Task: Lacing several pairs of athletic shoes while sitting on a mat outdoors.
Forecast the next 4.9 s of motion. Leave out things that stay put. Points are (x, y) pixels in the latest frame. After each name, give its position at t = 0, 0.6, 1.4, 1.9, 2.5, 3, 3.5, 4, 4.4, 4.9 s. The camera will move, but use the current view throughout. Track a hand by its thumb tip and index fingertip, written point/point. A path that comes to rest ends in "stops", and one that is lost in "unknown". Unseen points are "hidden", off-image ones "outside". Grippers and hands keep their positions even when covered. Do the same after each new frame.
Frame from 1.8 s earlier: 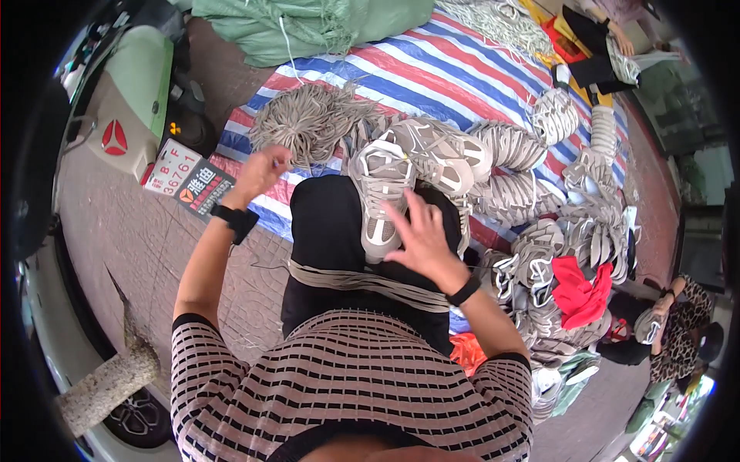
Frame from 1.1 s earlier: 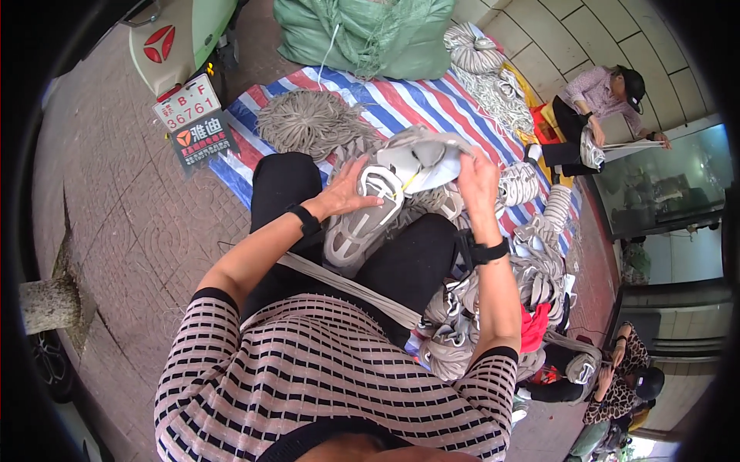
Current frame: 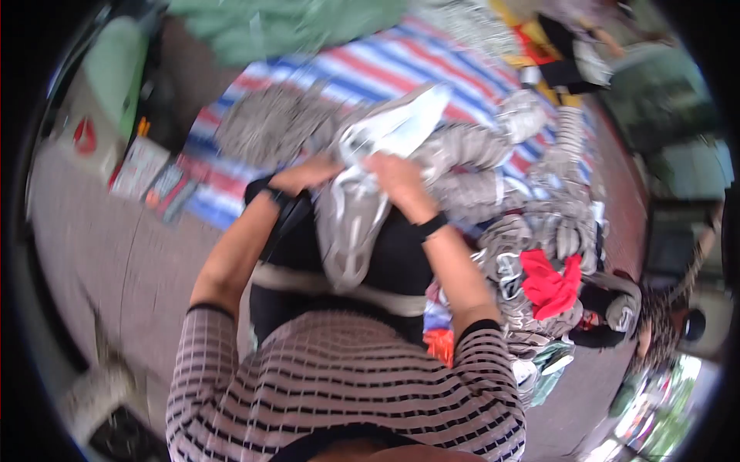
laced grey sneaker upper with white lining: (393, 127) (395, 129) (356, 120) stops
grey sneaker upper with white stripe: (350, 229) (350, 221) (344, 218) (341, 226) (342, 226) (335, 213) (346, 222) (353, 230) stops
left hand: (358, 171)/(357, 176) (355, 166)/(354, 172) (318, 173)/(315, 172) (333, 185)/(332, 172) (329, 176)/(324, 162) (321, 173)/(322, 159) (331, 179)/(328, 162) (336, 213)/(346, 201) (362, 272)/(373, 265) (366, 278)/(365, 277)
right hand: (377, 167)/(385, 169) (376, 155)/(375, 163) (366, 166)/(374, 170) (352, 184)/(363, 179) (352, 193)/(366, 179) (377, 292)/(382, 274) (396, 307)/(402, 300) (391, 298)/(395, 297) (375, 291)/(375, 285) (378, 294)/(383, 288)

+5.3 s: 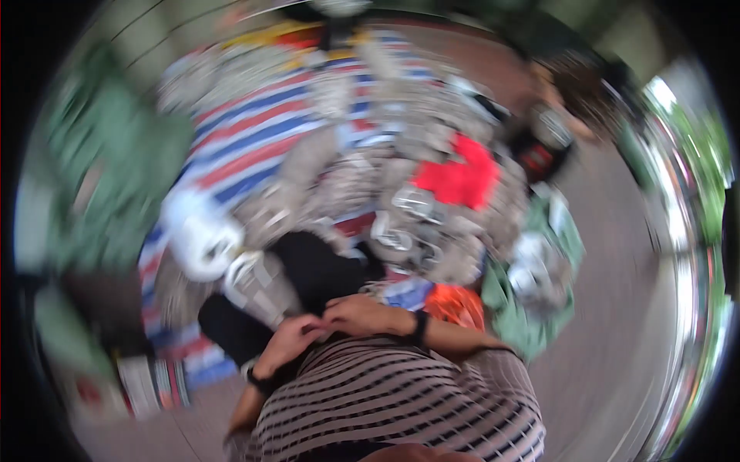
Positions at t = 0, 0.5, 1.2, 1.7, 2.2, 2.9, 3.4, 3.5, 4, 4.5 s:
flat grey shoelace: (323, 325) (307, 317) (252, 283) (281, 276) (294, 274) (308, 266) (322, 251) stops
left hand: (321, 332)/(323, 326) (314, 320)/(316, 312) (180, 385)/(192, 393) (233, 310)/(236, 309) (254, 323)/(258, 325) (269, 304)/(254, 309) (262, 278)/(252, 288) (266, 292)/(252, 296) (279, 298)/(267, 302) (276, 299)/(266, 303)
right hand: (330, 330)/(330, 326) (310, 317)/(303, 311) (412, 109)/(415, 110) (260, 236)/(252, 236) (328, 234)/(333, 231) (290, 298)/(288, 299) (284, 277)/(283, 277) (289, 283)/(288, 282) stops

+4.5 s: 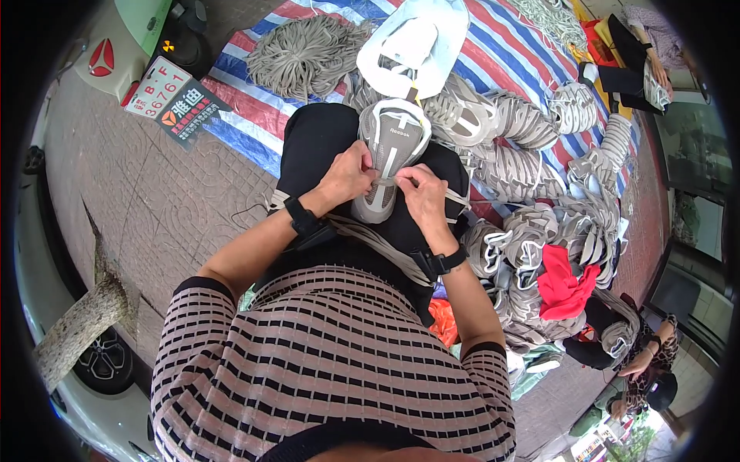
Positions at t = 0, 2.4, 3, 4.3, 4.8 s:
flat grey shoelace: (456, 198) (361, 155) (396, 202) (381, 209) (380, 194)
left hand: (375, 173)/(364, 164) (311, 87)/(314, 77) (175, 45)/(200, 33) (351, 28)/(368, 43) (420, 65)/(438, 61)
right hand: (398, 178)/(398, 178) (410, 188)/(416, 182) (676, 192)/(676, 172) (631, 215)/(642, 102) (446, 61)/(438, 49)

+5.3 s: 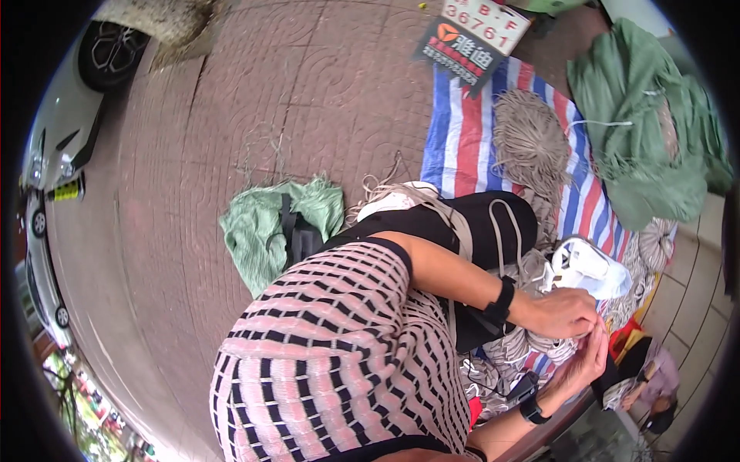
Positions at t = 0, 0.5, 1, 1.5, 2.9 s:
flat grey shoelace: (504, 231) (509, 228) (505, 274) (504, 259) (504, 259)
small green woven sack: (277, 231) (277, 231) (277, 231) (288, 246) (290, 213)
left hand: (585, 327)/(584, 325) (617, 327)/(611, 338) (559, 238)/(567, 221) (235, 252)/(232, 254) (329, 245)/(335, 237)
right hand: (600, 331)/(598, 318) (629, 336)/(628, 317) (630, 342)/(628, 326) (643, 262)/(636, 243) (590, 293)/(580, 282)

